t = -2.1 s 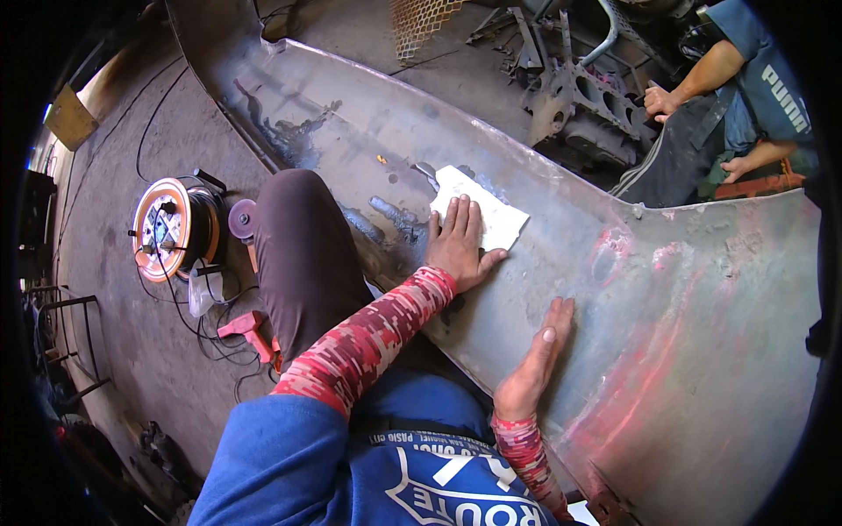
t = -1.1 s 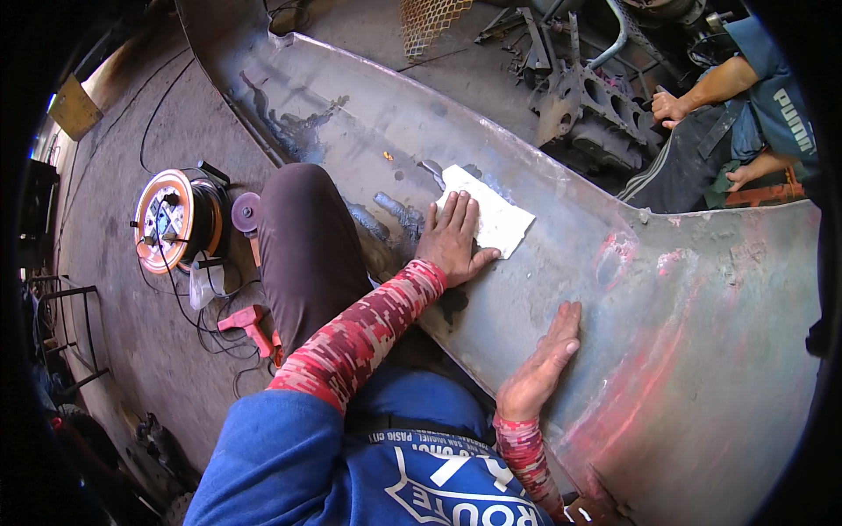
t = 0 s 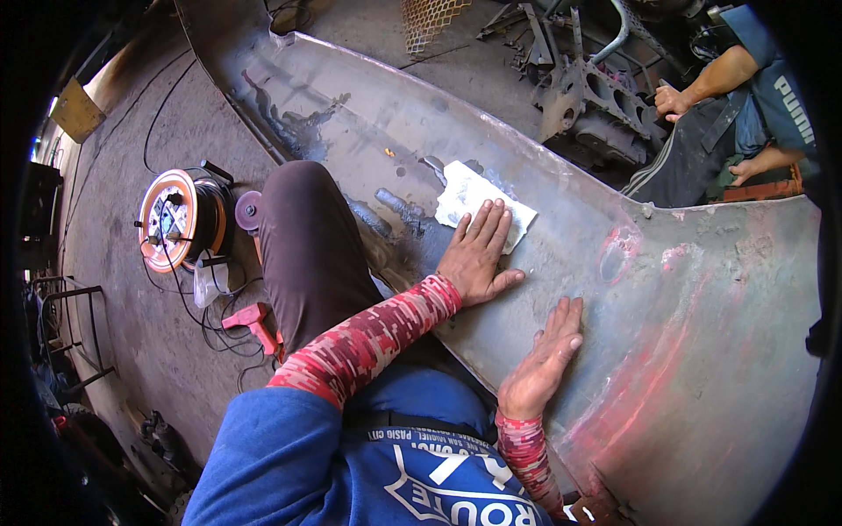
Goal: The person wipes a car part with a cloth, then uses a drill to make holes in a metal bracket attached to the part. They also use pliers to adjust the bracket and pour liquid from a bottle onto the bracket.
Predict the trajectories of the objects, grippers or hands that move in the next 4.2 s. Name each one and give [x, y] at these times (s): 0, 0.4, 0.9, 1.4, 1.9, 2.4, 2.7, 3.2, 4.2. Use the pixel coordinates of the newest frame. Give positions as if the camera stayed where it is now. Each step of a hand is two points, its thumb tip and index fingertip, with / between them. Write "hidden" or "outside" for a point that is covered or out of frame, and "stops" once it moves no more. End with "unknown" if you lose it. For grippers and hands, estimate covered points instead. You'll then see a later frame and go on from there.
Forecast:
left hand: [523, 284]/[509, 220] [520, 288]/[514, 222] [511, 259]/[486, 202] [516, 231]/[486, 185] [515, 233]/[485, 189] [510, 231]/[486, 188] [511, 234]/[480, 185] [501, 236]/[473, 187] [511, 263]/[498, 214]

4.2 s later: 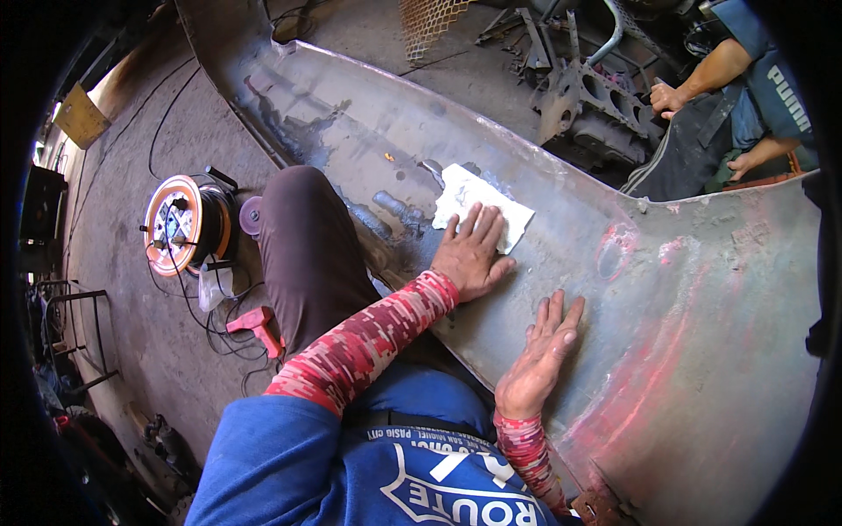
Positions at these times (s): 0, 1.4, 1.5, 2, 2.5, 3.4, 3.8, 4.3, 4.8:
left hand: [510, 263]/[497, 215] [511, 261]/[494, 208] [510, 260]/[493, 207] [514, 262]/[494, 208] [469, 233]/[461, 208] [451, 267]/[444, 243] [441, 264]/[436, 235] [444, 267]/[441, 239] [447, 278]/[441, 243]
right hand: [577, 331]/[577, 299] [575, 333]/[578, 302] [576, 333]/[577, 302] [578, 319]/[578, 294] [563, 305]/[558, 286] [551, 323]/[549, 300] [540, 318]/[538, 298] [532, 313]/[530, 295] [530, 310]/[524, 285]

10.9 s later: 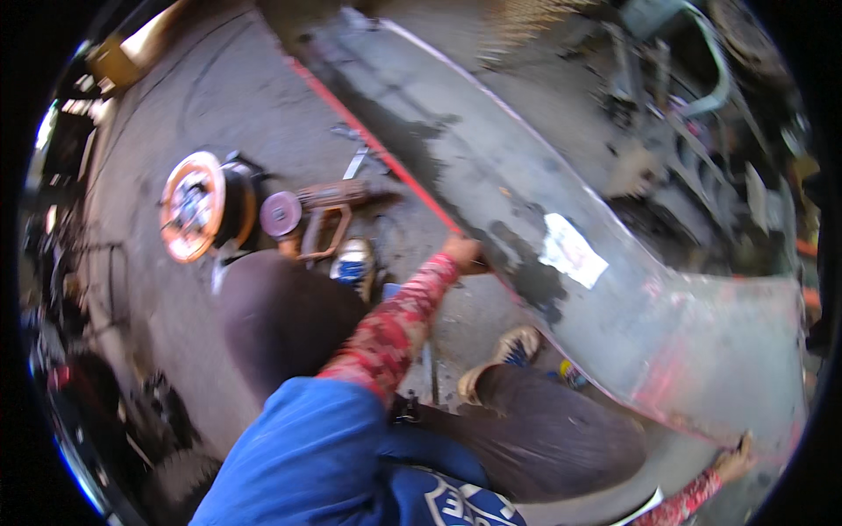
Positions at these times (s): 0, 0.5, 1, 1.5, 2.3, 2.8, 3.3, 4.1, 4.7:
grey and red car bumper: [610, 292] [609, 293] [607, 292] [612, 296] [586, 291] [594, 292] [580, 301] [586, 286] [591, 304]
left hand: [482, 270]/[481, 262] [481, 246]/[486, 241] [488, 258]/[492, 254] [480, 247]/[486, 259] [479, 250]/[485, 253] [474, 246]/[470, 235] [478, 240]/[471, 226] [472, 240]/[463, 243] [399, 183]/[395, 178]
right hand: [749, 434]/[754, 430] [731, 438]/[746, 439] [738, 430]/[745, 427] [718, 419]/[728, 420] [676, 398]/[669, 397] [689, 453]/[687, 450] [673, 465]/[668, 462] [689, 442]/[686, 434] [680, 436]/[677, 431]

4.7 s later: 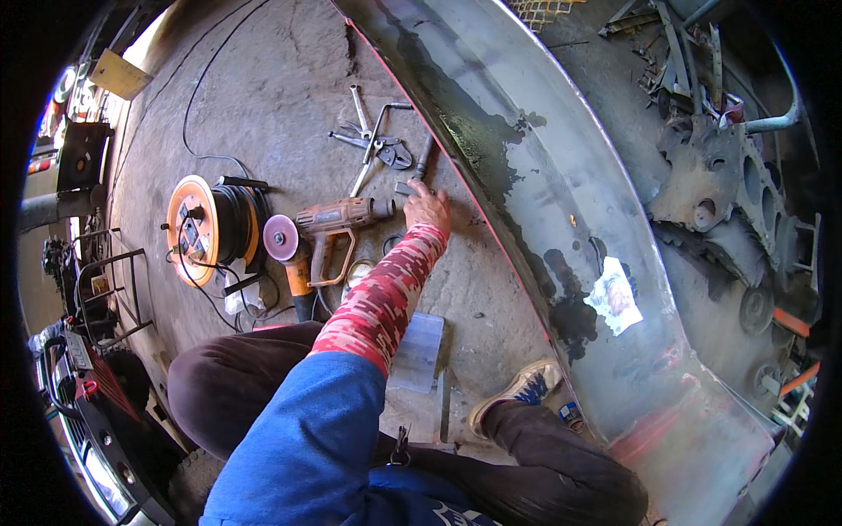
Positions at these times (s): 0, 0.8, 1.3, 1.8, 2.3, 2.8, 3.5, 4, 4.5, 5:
grey and red car bumper: [637, 346] [633, 343] [639, 346] [645, 388] [648, 387] [645, 394] [636, 356] [639, 357] [644, 378] [641, 364]
small metal hammer: [418, 172] [445, 291] [454, 312] [454, 312] hidden hidden hidden hidden hidden hidden
left hand: [439, 201]/[434, 191] [454, 331]/[447, 324] [459, 387]/[458, 342] unknown
right hand: [678, 504]/[679, 495] [661, 517]/[664, 505] [670, 501]/[673, 485] [677, 496]/[675, 484] [674, 485]/[669, 479] [673, 490]/[672, 482] [674, 494]/[663, 488] [668, 482]/[660, 478] [647, 466]/[643, 467] [650, 457]/[644, 459]

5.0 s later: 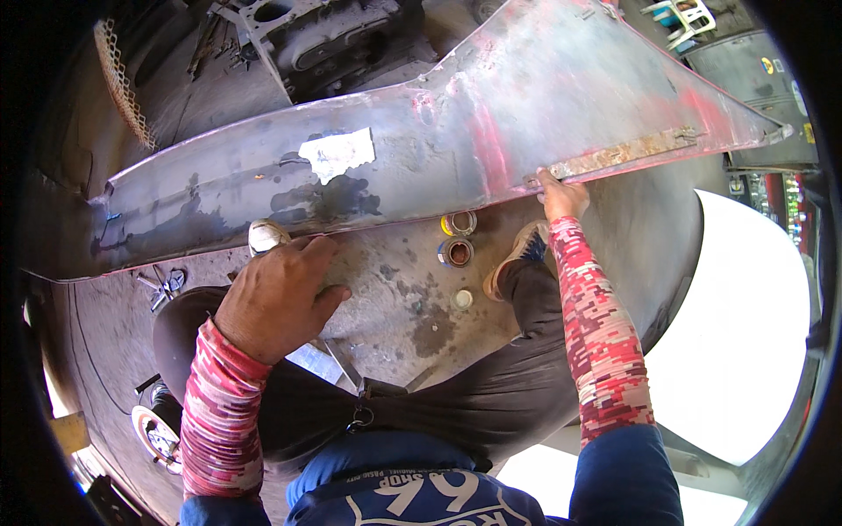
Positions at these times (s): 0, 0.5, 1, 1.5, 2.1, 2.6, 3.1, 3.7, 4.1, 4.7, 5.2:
grey and red car bumper: [392, 151] [391, 151] [397, 146] [408, 145] [407, 159] [447, 154] [453, 145] [481, 130] [505, 130] [493, 131] [433, 144]
left hand: [339, 293]/[331, 253] [341, 296]/[333, 258] [345, 293]/[343, 245] [328, 273]/[326, 235] [634, 179]/[627, 147] [664, 162]/[660, 149] [660, 166]/[656, 151] [643, 190]/[640, 166] [646, 188]/[655, 166] [650, 178]/[648, 161] [531, 181]/[529, 174]
right hand: [541, 167]/[547, 175] [549, 165]/[546, 184] [541, 165]/[544, 176] [531, 173]/[534, 186] [509, 195]/[520, 201] [497, 195]/[516, 197] [513, 189]/[527, 187] [629, 202]/[625, 164] [632, 206]/[629, 177] [630, 202]/[630, 174] [624, 178]/[625, 179]

